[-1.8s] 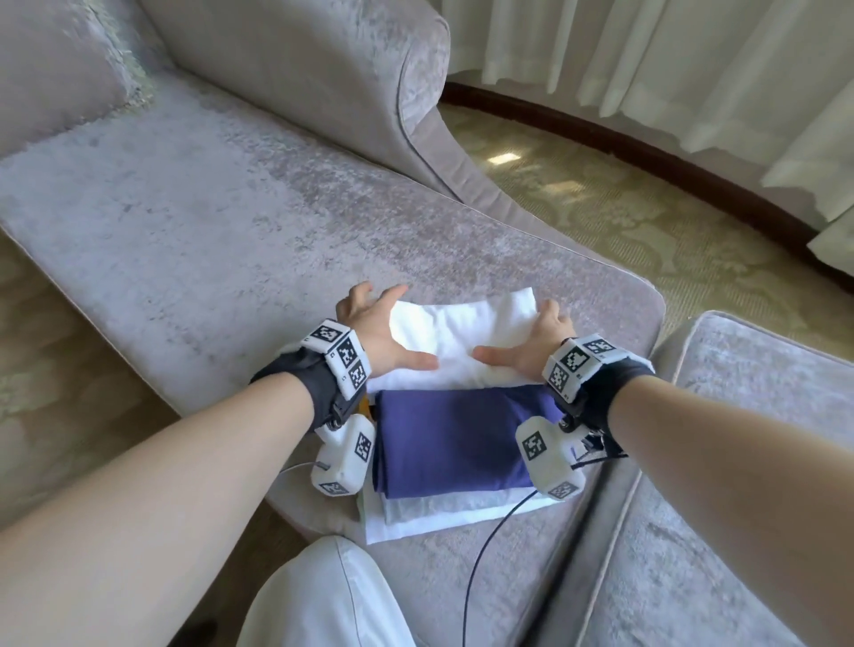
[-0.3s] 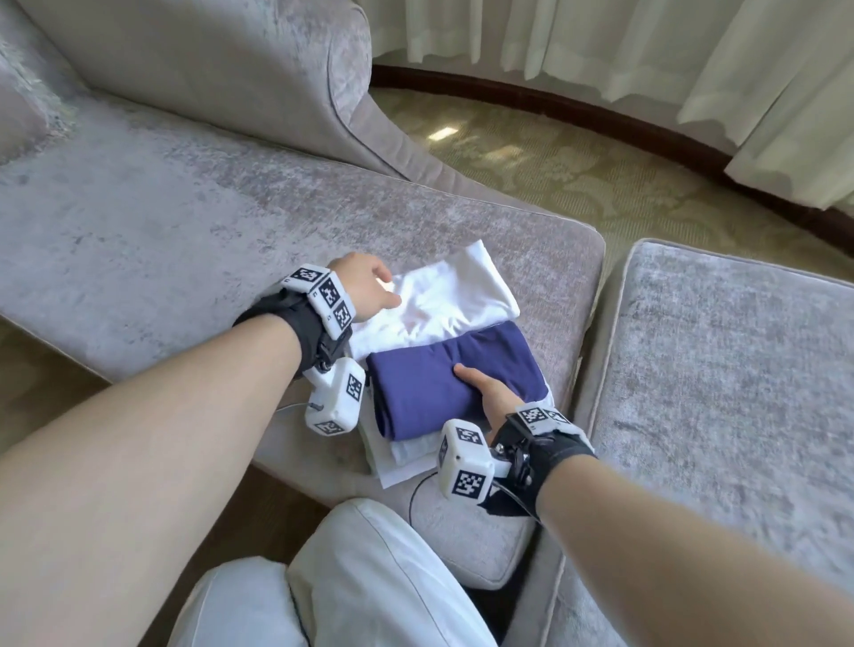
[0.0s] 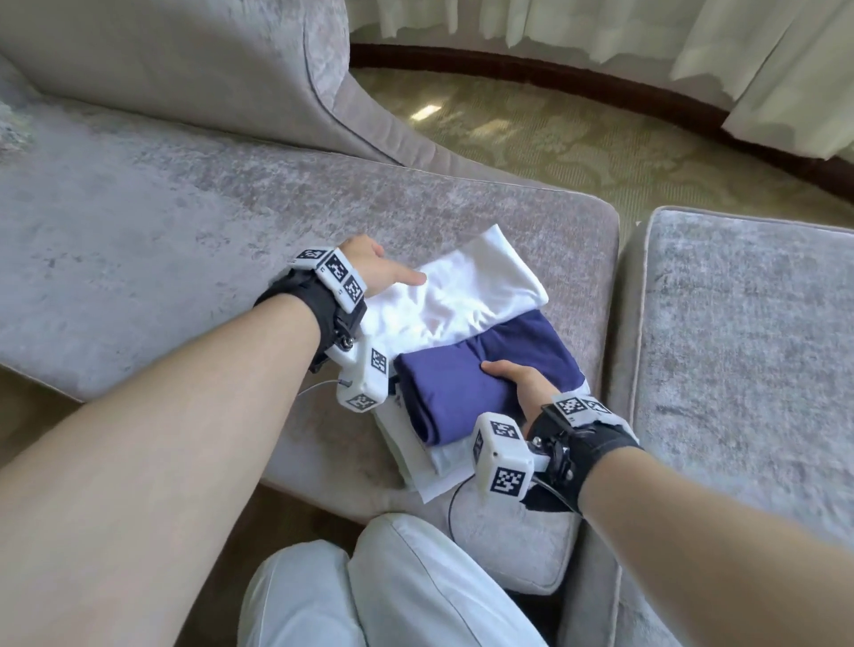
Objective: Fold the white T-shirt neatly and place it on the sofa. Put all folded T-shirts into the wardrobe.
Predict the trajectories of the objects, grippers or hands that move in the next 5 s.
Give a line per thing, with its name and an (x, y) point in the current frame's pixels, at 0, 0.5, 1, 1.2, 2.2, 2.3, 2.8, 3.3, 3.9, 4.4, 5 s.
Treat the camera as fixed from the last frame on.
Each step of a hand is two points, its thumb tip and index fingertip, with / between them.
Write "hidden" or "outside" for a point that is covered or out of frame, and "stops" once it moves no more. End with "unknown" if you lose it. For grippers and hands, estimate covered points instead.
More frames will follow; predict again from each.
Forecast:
stack of folded white, black and yellow T-shirts: (447, 299) (458, 307) (432, 320) (417, 332) (374, 351) (382, 351) (329, 330) outside hidden hidden hidden
stack of folded purple, grey and green T-shirts: (483, 382) (487, 382) (488, 388) (486, 385) (465, 378) (469, 378) (438, 356) outside hidden hidden hidden
left hand: (422, 274)/(383, 256) (457, 301)/(441, 326) (428, 308)/(418, 348) (412, 319)/(400, 369) (360, 357)/(370, 372) (355, 361)/(371, 374) (294, 325)/(321, 335) unknown
right hand: (471, 371)/(469, 380) (477, 370)/(478, 377) (473, 375)/(487, 389) (464, 375)/(497, 384) (428, 378)/(465, 400) (425, 381)/(459, 401) (392, 344)/(413, 361) unknown

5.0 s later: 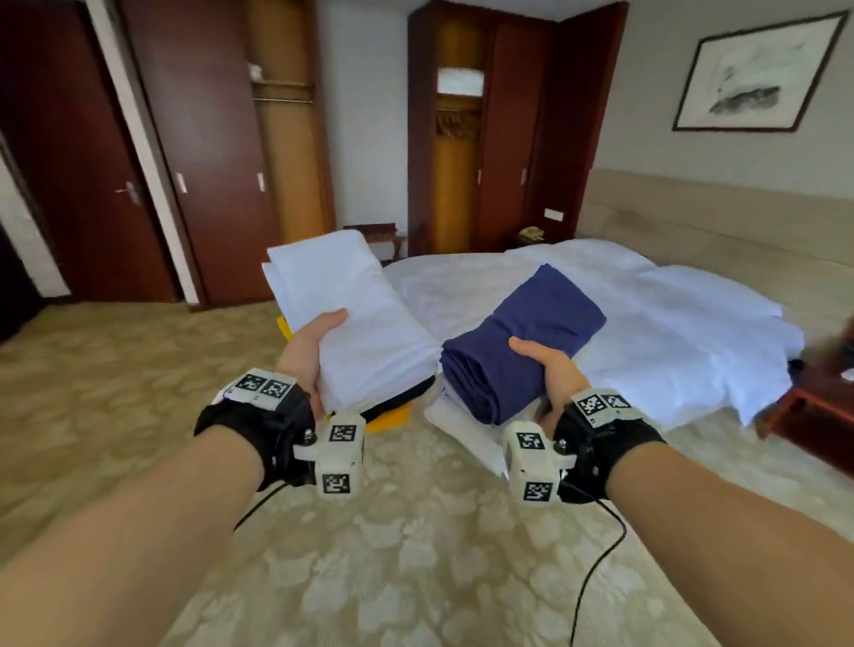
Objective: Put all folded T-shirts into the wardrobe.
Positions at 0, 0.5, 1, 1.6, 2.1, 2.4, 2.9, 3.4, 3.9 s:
stack of folded white, black and yellow T-shirts: (355, 327) (278, 230) (276, 185) (297, 163) (297, 149) (287, 141) (291, 137) (293, 129) (282, 119)
stack of folded purple, grey and green T-shirts: (518, 354) (389, 245) (359, 203) (357, 173) (344, 161) (332, 147) (328, 141) (323, 132) (306, 124)
left hand: (355, 311)/(360, 326) (276, 217)/(280, 231) (274, 176)/(276, 188) (297, 156)/(295, 167) (298, 143)/(297, 151) (286, 135)/(288, 140) (291, 132)/(292, 137) (292, 124)/(293, 128) (277, 115)/(280, 118)
right hand: (499, 344)/(507, 351) (378, 232)/(389, 249) (348, 191)/(361, 207) (350, 166)/(357, 176) (339, 153)/(347, 162) (327, 141)/(330, 148) (325, 136)/(325, 139) (322, 127)/(322, 128) (306, 117)/(305, 120)

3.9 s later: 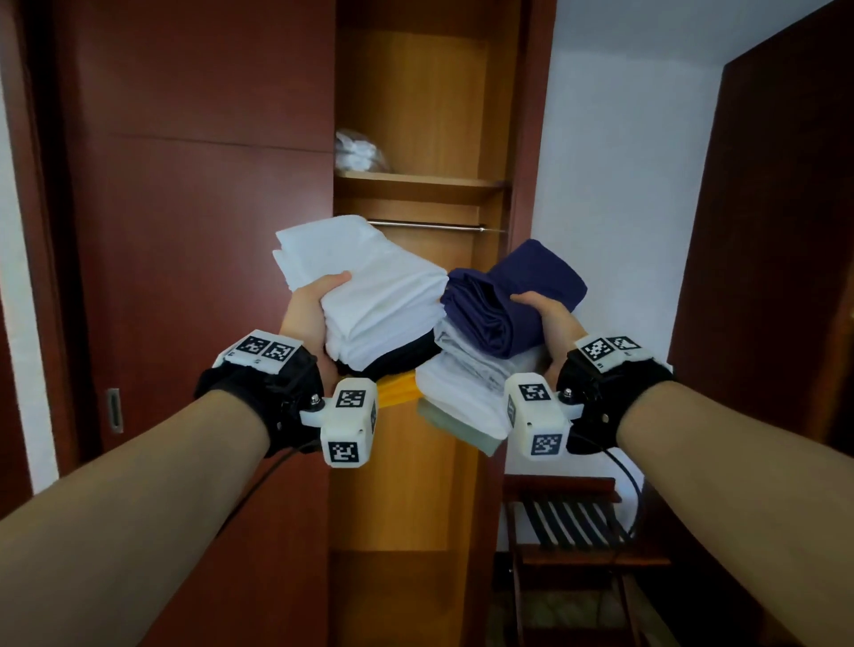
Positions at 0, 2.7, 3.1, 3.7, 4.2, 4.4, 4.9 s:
stack of folded white, black and yellow T-shirts: (370, 300) (419, 149) stops
stack of folded purple, grey and green T-shirts: (499, 328) hidden (454, 165) (451, 171) (443, 176) (446, 174) (451, 169)
left hand: (347, 278)/(362, 293) (403, 130)/(409, 143) (430, 151)/(401, 123) (435, 154)/(405, 122) (433, 171)/(421, 134) (434, 170)/(422, 135) (441, 204)/(446, 149)

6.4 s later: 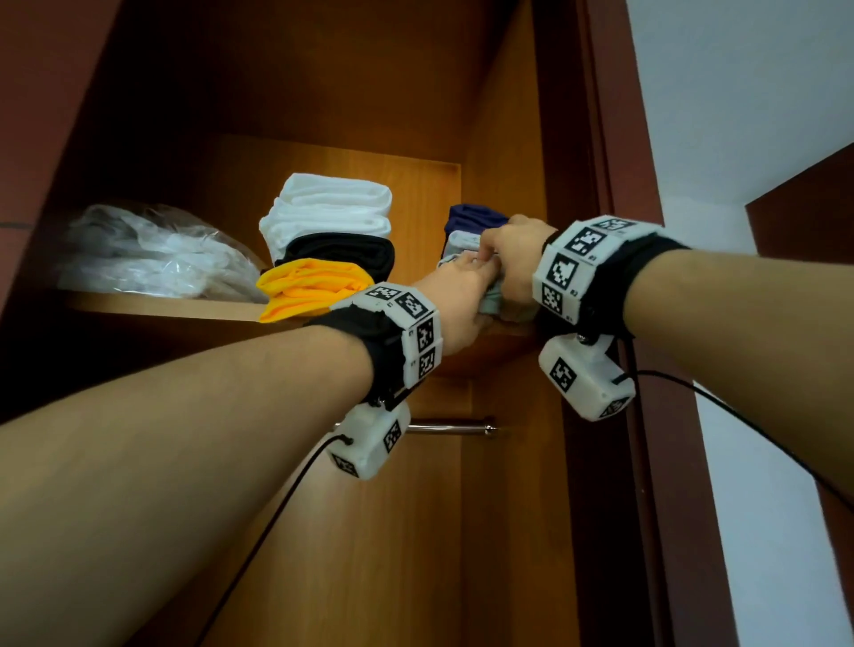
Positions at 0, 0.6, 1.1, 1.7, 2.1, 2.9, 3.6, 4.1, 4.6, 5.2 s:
stack of folded white, black and yellow T-shirts: (328, 247) (328, 247) (328, 247) (328, 247) (328, 247) (359, 248) (396, 259) (403, 262) stops
stack of folded purple, grey and green T-shirts: (474, 256) (485, 262) (480, 265) (460, 267) (427, 266) (427, 266) (427, 266) (456, 266) (454, 267) (463, 270)
left hand: (488, 317)/(498, 263) (471, 302)/(488, 285) (458, 305)/(467, 285) (461, 301)/(461, 312) (379, 234)/(386, 235) (341, 257)/(325, 216) (376, 267)/(347, 234) (400, 263)/(340, 249) (399, 267)/(347, 262) (394, 269)/(345, 251)
right hand: (499, 301)/(489, 261) (509, 293)/(505, 280) unknown

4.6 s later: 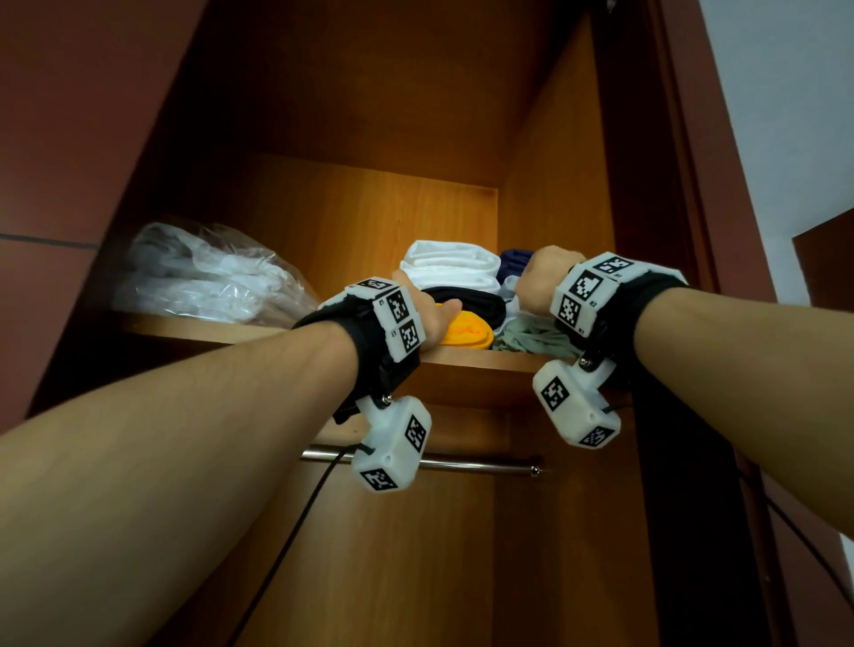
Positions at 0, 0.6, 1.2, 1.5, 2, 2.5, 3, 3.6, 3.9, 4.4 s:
stack of folded white, black and yellow T-shirts: (454, 292) (458, 292) (460, 291) (456, 290) (459, 294) (459, 295) (429, 305) (450, 295) (451, 294) (457, 292)
stack of folded purple, grey and green T-shirts: (526, 302) (527, 303) (531, 294) (537, 289) (527, 307) (527, 316) (540, 260) (533, 301) (529, 300) (555, 291)
left hand: (455, 296)/(398, 289) (451, 298)/(397, 277) (479, 301)/(421, 234) (485, 308)/(452, 258) (463, 300)/(420, 232) (450, 272)/(421, 244) (404, 249)/(408, 271) (425, 243)/(416, 265) (471, 296)/(433, 283) (470, 319)/(435, 279)
right hand: (534, 281)/(540, 297) (550, 282)/(557, 286) (524, 268)/(547, 228) (490, 283)/(510, 260) (482, 253)/(513, 220) (482, 264)/(510, 262) (412, 260)/(426, 250) (544, 281)/(548, 278) (524, 271)/(562, 232) (498, 322)/(548, 285)

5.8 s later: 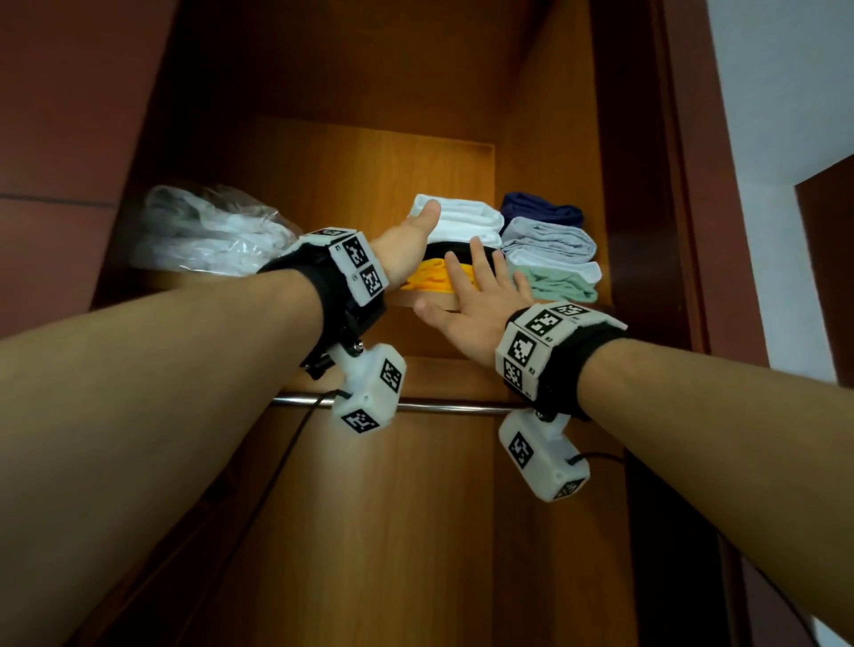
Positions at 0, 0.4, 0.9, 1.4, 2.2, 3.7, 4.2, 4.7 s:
red-brown sliding wardrobe door: (67, 167) (67, 167) (67, 167) outside outside outside outside outside
left hand: (433, 197)/(419, 219) (364, 236)/(365, 243) outside outside outside outside outside outside
right hand: (416, 300)/(447, 250) (343, 364)/(381, 292) outside/(41, 630) outside outside outside outside outside

